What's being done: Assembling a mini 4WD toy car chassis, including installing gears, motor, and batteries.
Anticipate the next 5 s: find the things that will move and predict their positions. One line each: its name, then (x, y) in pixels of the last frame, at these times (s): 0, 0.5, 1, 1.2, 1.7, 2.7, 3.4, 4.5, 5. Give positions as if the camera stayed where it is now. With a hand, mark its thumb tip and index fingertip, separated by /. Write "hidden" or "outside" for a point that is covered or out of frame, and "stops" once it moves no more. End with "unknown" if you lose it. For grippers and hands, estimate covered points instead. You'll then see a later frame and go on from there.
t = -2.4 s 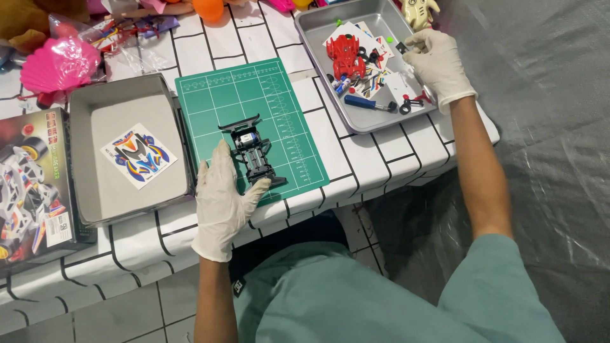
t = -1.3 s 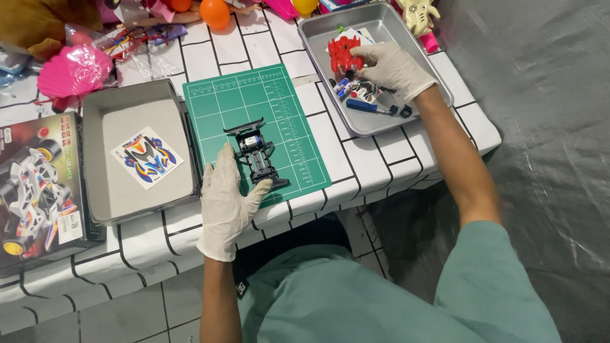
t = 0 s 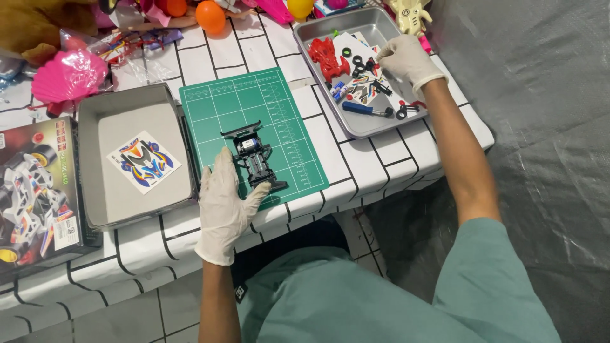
left hand: (270, 188)/(227, 152) (271, 189)/(228, 153) (269, 188)/(227, 151) (270, 188)/(227, 152) (270, 188)/(227, 152) (271, 190)/(228, 155) (274, 188)/(227, 150) (265, 185)/(260, 174) (268, 186)/(260, 172)
right hand: (385, 61)/(375, 62) (391, 76)/(381, 75) (403, 79)/(387, 81) (403, 80)/(395, 76) (411, 107)/(405, 108) (372, 87)/(363, 84) (291, 153)/(282, 153) (265, 174)/(252, 168) (259, 168)/(253, 147)

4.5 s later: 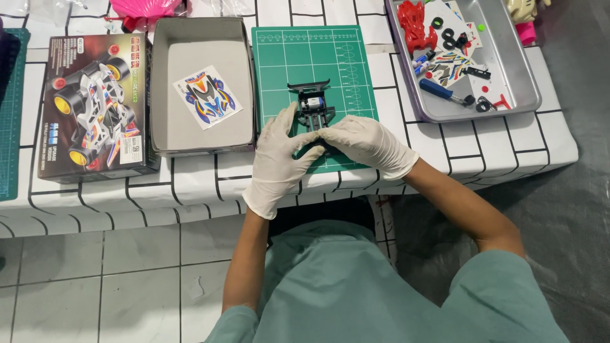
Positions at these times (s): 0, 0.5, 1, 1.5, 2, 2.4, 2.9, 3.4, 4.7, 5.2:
right hand: (328, 136)/(317, 127) (322, 128)/(324, 105) (321, 130)/(319, 113) (322, 134)/(317, 117) (326, 134)/(319, 116) (335, 139)/(328, 127) (327, 138)/(321, 119) (328, 138)/(321, 124) (359, 118)/(349, 113) (416, 66)/(430, 86)

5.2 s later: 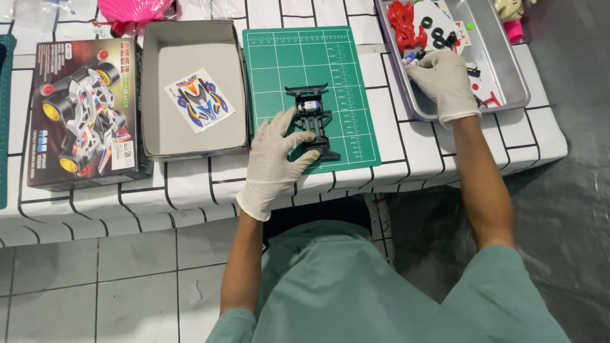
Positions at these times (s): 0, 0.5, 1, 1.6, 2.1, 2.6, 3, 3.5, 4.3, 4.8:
blue and white AA battery: (413, 64) (410, 62) (320, 114) (313, 125) stops
blue and white AA battery: (410, 58) (410, 58) (410, 58) (410, 58) (410, 58) (410, 58) (407, 53) (412, 38) (302, 122) (304, 124)
left hand: (318, 151)/(312, 138) (318, 152)/(312, 137) (318, 155)/(313, 136) (318, 155)/(312, 137) (319, 154)/(311, 136) (319, 154)/(311, 131) (320, 151)/(302, 113) (322, 154)/(292, 106) stops
right hand: (405, 65)/(420, 85) (408, 61)/(420, 53) (321, 114)/(323, 97) (311, 122)/(313, 110) (308, 119)/(308, 113) (323, 114)/(316, 103) (416, 57)/(400, 47) (410, 43)/(411, 36) (309, 129)/(304, 128) (304, 137)/(303, 132)

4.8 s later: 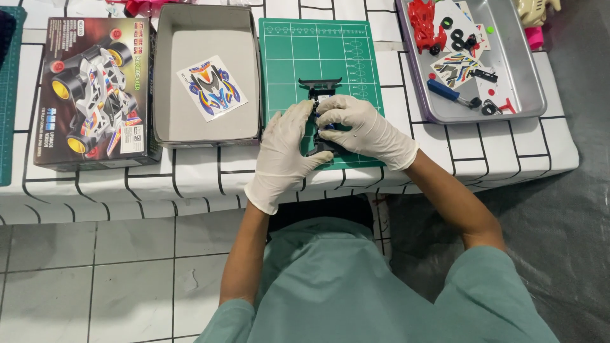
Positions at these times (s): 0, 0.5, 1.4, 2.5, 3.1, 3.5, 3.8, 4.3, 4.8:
blue and white AA battery: (330, 120) (330, 120) (341, 115) (323, 109) (327, 111) (322, 116) stops
blue and white AA battery: (318, 119) (320, 121) (335, 110) (315, 108) (317, 111) (314, 117) stops
left hand: (335, 158)/(311, 102) (335, 157)/(311, 100) (326, 141)/(306, 105) (318, 100)/(310, 88) (311, 97)/(311, 90) (309, 98)/(307, 95) stops
right hand: (318, 132)/(317, 126) (342, 105)/(333, 99) (350, 116)/(348, 89) (319, 111)/(329, 85) (320, 107)/(330, 82) (314, 113)/(321, 92) stops

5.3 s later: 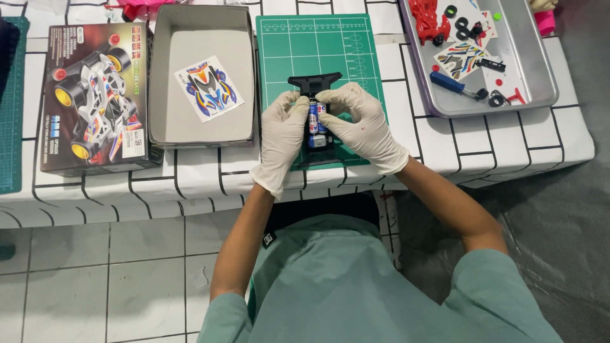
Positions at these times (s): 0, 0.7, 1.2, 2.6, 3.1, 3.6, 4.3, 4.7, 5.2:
black toy car chassis: (317, 118) (320, 119) (321, 119) (323, 120) (325, 119) (326, 120) (335, 114) (331, 121) (325, 120)
blue and white AA battery: (322, 116) (323, 112) (322, 113) (328, 117) (396, 78) (439, 69) stops
blue and white AA battery: (314, 118) (318, 113) (317, 114) (320, 118) (389, 68) (432, 64) stops
left hand: (307, 98)/(305, 94) (311, 107)/(301, 103) (340, 160)/(307, 105) (339, 158)/(310, 109) (340, 156)/(310, 111) (339, 158)/(309, 111) (332, 119)/(312, 83) (313, 100)/(315, 104) (307, 101)/(313, 102)
right hand: (316, 115)/(319, 96) (316, 119)/(321, 96) (323, 110)/(315, 90) (322, 111)/(311, 102) (392, 63)/(389, 55) (446, 54)/(422, 53) (340, 97)/(357, 50) (334, 100)/(330, 91) (402, 63)/(397, 55)

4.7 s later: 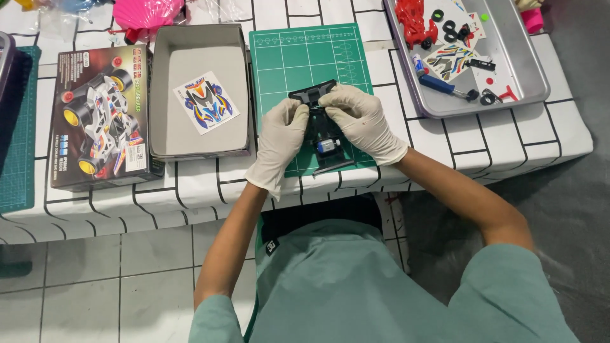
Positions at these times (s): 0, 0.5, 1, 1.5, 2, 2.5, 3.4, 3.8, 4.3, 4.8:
left hand: (305, 109)/(307, 113) (299, 110)/(304, 111) (303, 107)/(303, 117) (304, 109)/(303, 120) (304, 109)/(300, 124) (307, 114)/(312, 116) (308, 116)/(310, 110) (308, 114)/(307, 109) (310, 115)/(308, 105) (300, 109)/(302, 109)
right hand: (324, 108)/(319, 99) (387, 69)/(381, 61) (492, 52)/(482, 46) (474, 58)/(473, 55) (468, 61)/(464, 62) (317, 109)/(317, 103) (320, 109)/(316, 108) (322, 113)/(333, 85) (312, 115)/(318, 89) (365, 72)/(367, 60)

